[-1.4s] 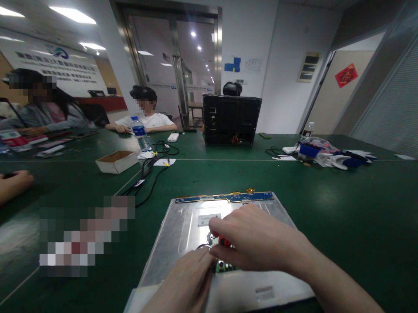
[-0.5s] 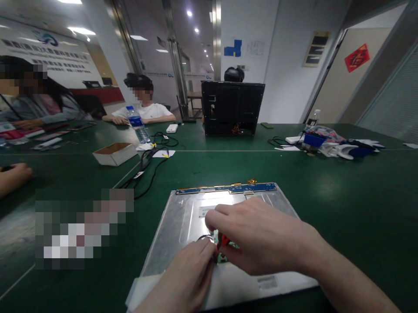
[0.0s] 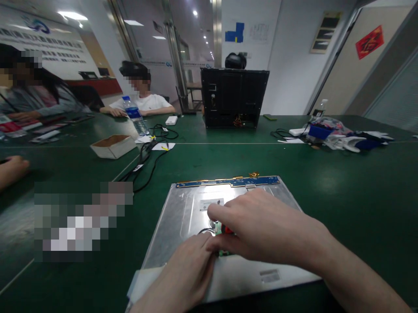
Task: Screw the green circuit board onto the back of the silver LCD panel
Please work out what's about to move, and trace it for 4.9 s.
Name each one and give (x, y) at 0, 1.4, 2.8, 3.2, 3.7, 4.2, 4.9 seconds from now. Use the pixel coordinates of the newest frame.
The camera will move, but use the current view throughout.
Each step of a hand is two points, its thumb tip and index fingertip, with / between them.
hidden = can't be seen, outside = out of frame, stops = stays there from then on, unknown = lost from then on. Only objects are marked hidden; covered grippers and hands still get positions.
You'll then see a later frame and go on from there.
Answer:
orange-handled screwdriver: (227, 230) (222, 237) (221, 243) (219, 242) (220, 243) (221, 240) (222, 234)
right hand: (211, 243)/(221, 229) (223, 241)/(218, 235) (208, 266)/(216, 239) (218, 259)/(214, 241) (219, 253)/(215, 238) (219, 251)/(217, 239) (209, 253)/(217, 232)

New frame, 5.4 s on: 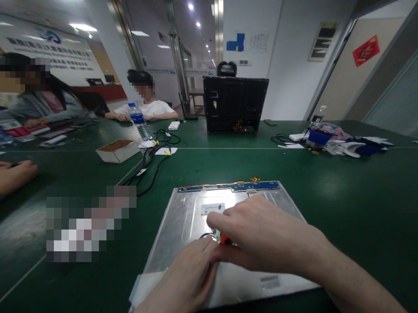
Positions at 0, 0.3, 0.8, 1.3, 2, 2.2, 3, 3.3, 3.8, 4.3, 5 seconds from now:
orange-handled screwdriver: (224, 238) (223, 240) (222, 243) (223, 240) (221, 239) (221, 239) (223, 240) (223, 240) (224, 238) (227, 237) (234, 228)
left hand: (212, 263)/(220, 266) (215, 264)/(222, 261) (214, 262)/(221, 260) (215, 262)/(221, 260) (216, 258)/(222, 257) (215, 259)/(221, 259) stops
right hand: (212, 256)/(219, 236) (224, 245)/(220, 240) (224, 252)/(221, 242) (216, 253)/(222, 241) (222, 244)/(218, 237) (223, 244)/(219, 237) (220, 245)/(223, 238) (219, 248)/(222, 237) (217, 248)/(222, 237) (221, 247)/(224, 234) (230, 235)/(235, 228)

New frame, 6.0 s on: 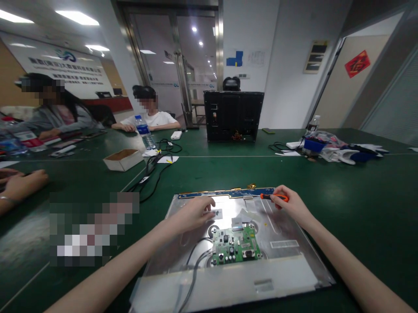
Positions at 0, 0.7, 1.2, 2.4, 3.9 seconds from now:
orange-handled screwdriver: (277, 197) (277, 197) (279, 192) (278, 194) (264, 190)
left hand: (213, 213)/(213, 211) (217, 210)/(218, 213) (244, 224)/(248, 225) (251, 229)/(254, 232) (250, 227)/(251, 228)
right hand: (269, 195)/(275, 197) (270, 194)/(275, 196) (274, 189)/(280, 193) (272, 191)/(278, 195) (260, 188)/(259, 184)

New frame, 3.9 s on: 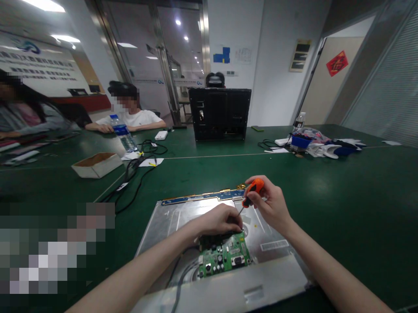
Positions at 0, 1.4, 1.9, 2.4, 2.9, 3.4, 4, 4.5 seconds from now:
orange-handled screwdriver: (251, 193) (252, 199) (250, 201) stops
right hand: (247, 192)/(247, 186) (246, 200)/(248, 184) (247, 205)/(245, 184) (244, 206)/(244, 186) stops

